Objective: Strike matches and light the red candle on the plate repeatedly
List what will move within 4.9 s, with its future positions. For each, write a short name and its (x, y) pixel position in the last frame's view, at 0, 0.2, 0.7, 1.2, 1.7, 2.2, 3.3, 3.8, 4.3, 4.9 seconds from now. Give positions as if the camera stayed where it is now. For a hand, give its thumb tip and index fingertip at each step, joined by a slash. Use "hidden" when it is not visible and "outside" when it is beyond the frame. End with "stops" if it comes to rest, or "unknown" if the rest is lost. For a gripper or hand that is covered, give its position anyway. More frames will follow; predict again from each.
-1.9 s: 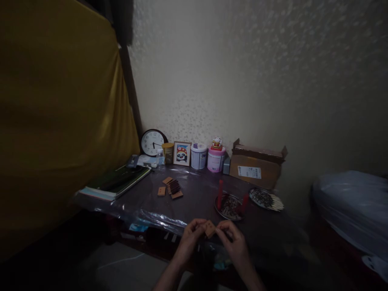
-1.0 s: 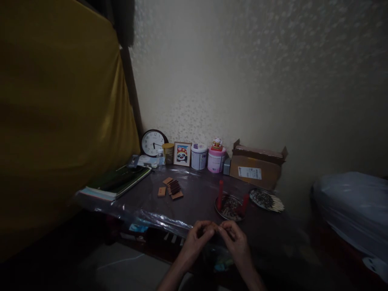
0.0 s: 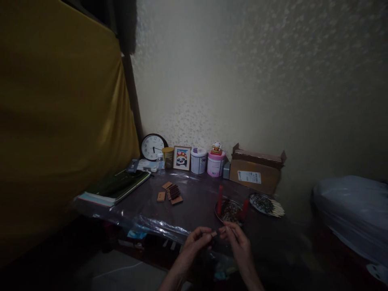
small brown matchbook: (214, 234) (213, 235) (212, 234) (213, 232) (214, 231) (213, 229) (215, 231) (208, 257) (205, 265) (208, 260)
wooden matchstick: (221, 230) (221, 230) (230, 224) (220, 226) (218, 227) (218, 227) (219, 229) (213, 254) stops
left hand: (209, 235)/(210, 232) (209, 235)/(210, 232) (207, 233)/(208, 229) (208, 234)/(208, 230) (208, 234)/(209, 229) (208, 233)/(209, 228) (210, 233)/(210, 230) (201, 262)/(204, 256) (197, 270)/(201, 264) (201, 269)/(203, 260)
right hand: (226, 227)/(223, 225) (226, 226)/(223, 225) (236, 223)/(234, 221) (227, 226)/(226, 224) (224, 227)/(222, 228) (223, 227)/(221, 227) (225, 232)/(222, 232) (223, 258)/(219, 256) unknown

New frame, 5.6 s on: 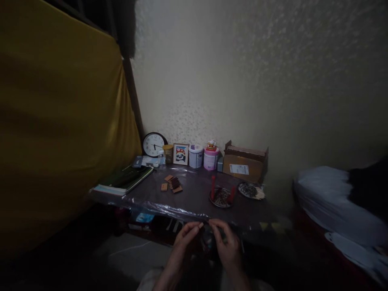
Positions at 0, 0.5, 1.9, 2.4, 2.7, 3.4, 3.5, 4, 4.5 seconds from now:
small brown matchbook: (202, 225) (201, 222) (203, 224) (188, 227) (186, 228) stops
wooden matchstick: (207, 221) (214, 216) (219, 216) (226, 206) (225, 206) (224, 204) (224, 203) (224, 202) (223, 200)
left hand: (198, 228)/(200, 227) (198, 225)/(200, 223) (197, 227)/(200, 223) (182, 230)/(184, 224) (181, 231)/(183, 226) stops
right hand: (215, 228)/(212, 225) (221, 225)/(216, 222) (223, 217)/(220, 217) (230, 211)/(228, 211) (231, 208)/(229, 210) (230, 205)/(228, 207) (229, 204)/(228, 206) (229, 203)/(227, 204) (229, 202)/(229, 201)

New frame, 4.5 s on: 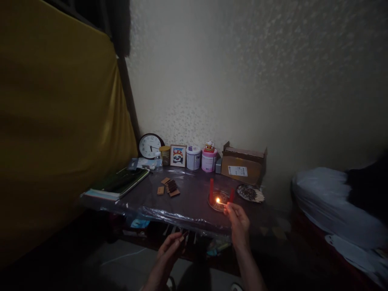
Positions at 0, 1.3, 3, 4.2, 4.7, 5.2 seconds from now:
small brown matchbook: (182, 238) (184, 237) (196, 198) (195, 197) (193, 195) (193, 194)
wooden matchstick: (222, 204) (221, 194) (217, 184) (219, 181) stops
left hand: (178, 240)/(180, 235) (178, 239)/(180, 235) (192, 201)/(193, 198) (191, 199)/(192, 197) stops
right hand: (228, 206)/(228, 205) (227, 197)/(227, 197) (222, 186)/(223, 187) (223, 183)/(223, 184) (220, 180)/(221, 182) (221, 180)/(221, 181)

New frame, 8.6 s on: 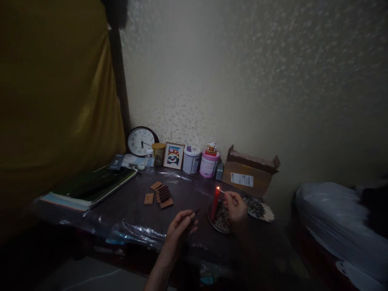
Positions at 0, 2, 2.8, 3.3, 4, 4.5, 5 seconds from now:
wooden matchstick: (222, 192) (264, 203) (347, 239) (315, 225) (270, 220) (265, 217) (265, 216)
right hand: (226, 192)/(225, 194) (259, 201)/(257, 210) (312, 223)/(301, 230) (307, 227)/(303, 230) (276, 221)/(275, 223) (270, 219)/(268, 221) (271, 219)/(268, 220)

